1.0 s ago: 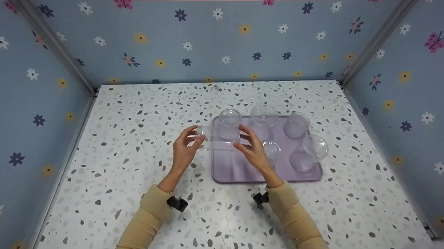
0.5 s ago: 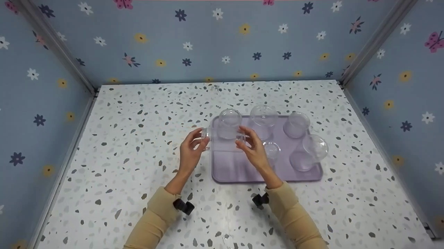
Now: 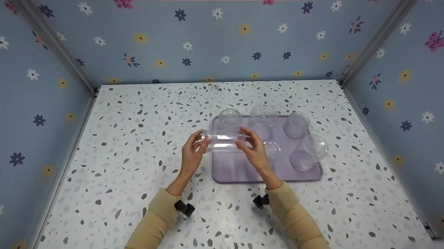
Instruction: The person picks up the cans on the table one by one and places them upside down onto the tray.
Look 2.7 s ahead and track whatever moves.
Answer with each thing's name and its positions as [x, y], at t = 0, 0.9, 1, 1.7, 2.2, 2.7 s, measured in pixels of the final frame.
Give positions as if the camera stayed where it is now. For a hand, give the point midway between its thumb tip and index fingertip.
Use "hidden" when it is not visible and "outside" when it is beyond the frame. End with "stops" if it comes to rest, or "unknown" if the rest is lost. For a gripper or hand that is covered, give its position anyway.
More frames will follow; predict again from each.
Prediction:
clear plastic can: [223, 142] [230, 146] [230, 146] [231, 152] stops
left hand: [201, 132] [194, 136] [193, 136] [188, 133] [187, 131] [186, 126]
right hand: [233, 132] [231, 135] [230, 136] [225, 140] [223, 142] [220, 142]

